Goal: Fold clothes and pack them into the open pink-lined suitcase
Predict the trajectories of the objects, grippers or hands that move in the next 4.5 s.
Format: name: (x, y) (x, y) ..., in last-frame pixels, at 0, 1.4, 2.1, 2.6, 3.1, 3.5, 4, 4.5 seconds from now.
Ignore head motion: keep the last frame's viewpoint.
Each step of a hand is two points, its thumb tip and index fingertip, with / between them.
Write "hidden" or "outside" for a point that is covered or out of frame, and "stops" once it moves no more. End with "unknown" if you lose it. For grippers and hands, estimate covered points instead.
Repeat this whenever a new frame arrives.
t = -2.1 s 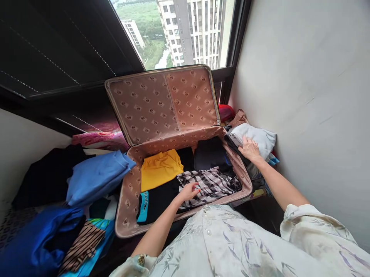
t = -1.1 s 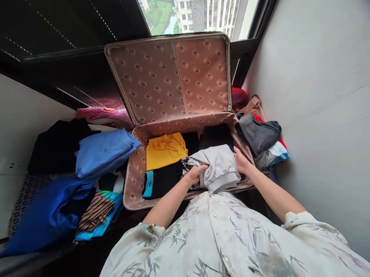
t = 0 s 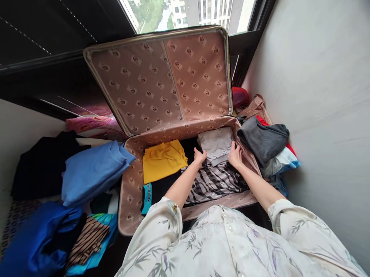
dark grey pants: (263, 139) hidden (322, 211) (249, 234) (224, 190) (221, 191) (226, 191) (225, 181)
right hand: (230, 153)/(233, 141) (231, 183)/(227, 175) (293, 181)/(266, 168) (240, 188)/(237, 163) (203, 194)/(203, 178) (231, 176)/(236, 164) (236, 181)/(234, 172) (235, 181)/(236, 162)

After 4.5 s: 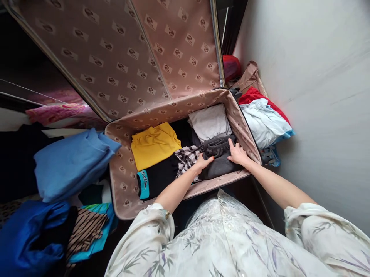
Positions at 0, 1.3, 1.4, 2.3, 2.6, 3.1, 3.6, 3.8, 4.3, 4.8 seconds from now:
dark grey pants: (219, 156) (221, 156) (220, 156) (223, 155) (218, 152) (216, 156) (212, 159) (219, 156) stops
left hand: (214, 160)/(207, 155) (217, 167)/(216, 153) (212, 160)/(205, 153) (216, 165)/(210, 152) (201, 158)/(202, 151) (219, 169)/(222, 154) (202, 147)/(193, 140) (213, 159)/(209, 157) (220, 163)/(214, 163) (211, 161)/(198, 153)
right hand: (230, 158)/(230, 140) (229, 158)/(224, 147) (230, 156)/(224, 148) (224, 153)/(220, 148) (232, 150)/(229, 145) (227, 156)/(228, 152) (222, 157)/(221, 151) (238, 157)/(236, 148) (233, 158)/(229, 149) (229, 156)/(225, 147)

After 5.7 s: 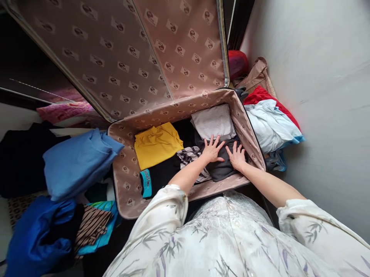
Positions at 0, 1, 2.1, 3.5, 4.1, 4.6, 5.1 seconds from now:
periwinkle folded garment: (80, 162) (80, 162) (56, 172) (173, 134) (159, 128) stops
periwinkle folded garment: hidden hidden hidden (85, 163) (90, 161) (77, 164) (117, 169)
left hand: (224, 159)/(224, 141) (204, 175)/(203, 165) (48, 175)/(54, 181) (176, 148)/(172, 135) (105, 171)/(95, 159) (67, 177)/(68, 162) (130, 197)/(116, 191)
right hand: (229, 164)/(227, 147) (236, 165)/(228, 145) (164, 167)/(164, 158) (186, 140)/(190, 124) (183, 144)/(185, 133) (110, 144)/(118, 152) (137, 183)/(136, 175)

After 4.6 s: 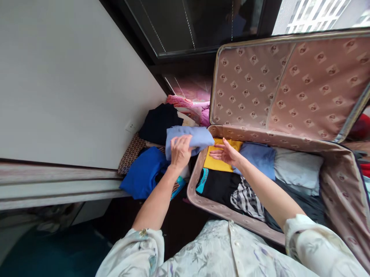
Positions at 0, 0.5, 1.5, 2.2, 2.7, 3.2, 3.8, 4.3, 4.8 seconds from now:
periwinkle folded garment: (188, 141) (204, 158) (258, 180) (255, 165) (259, 168) (258, 171) (255, 173) (229, 160) (224, 154)
left hand: (192, 148)/(195, 138) (212, 186)/(204, 174) (235, 166)/(241, 171) (245, 166)/(240, 158) (240, 165)/(241, 163) (244, 172)/(238, 166) (243, 175)/(237, 166) (216, 156)/(211, 148) (224, 163)/(221, 151)
right hand: (221, 140)/(214, 147) (220, 178)/(215, 171) (278, 180)/(269, 175) unknown

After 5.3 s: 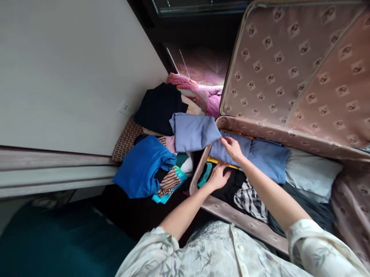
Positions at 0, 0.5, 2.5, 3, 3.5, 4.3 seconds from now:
periwinkle folded garment: (195, 132) (195, 134) (221, 184) stops
periwinkle folded garment: hidden hidden (190, 131) (193, 131) (203, 125) (262, 200)
left hand: (230, 172)/(232, 165) (204, 170)/(205, 168) (221, 176)/(218, 167) (189, 131)/(184, 126) (197, 130)/(190, 119) (243, 197)/(237, 177)
right hand: (220, 140)/(222, 139) (208, 138)/(211, 135) (233, 199)/(226, 184) (232, 199)/(225, 183) (237, 185)/(242, 167) (270, 199)/(276, 187)

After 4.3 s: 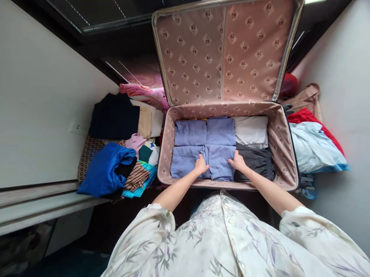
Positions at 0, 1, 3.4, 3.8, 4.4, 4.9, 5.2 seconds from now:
royal blue garment: (105, 169) (105, 169) outside (180, 89) (206, 127) (208, 130) (211, 129)
left hand: (209, 166)/(202, 154) (191, 168)/(185, 154) (111, 151)/(87, 140) (149, 122)/(142, 110) (198, 136)/(195, 123) (191, 132)/(188, 124) (193, 132)/(191, 126)
right hand: (229, 160)/(233, 150) (229, 171)/(222, 154) unknown

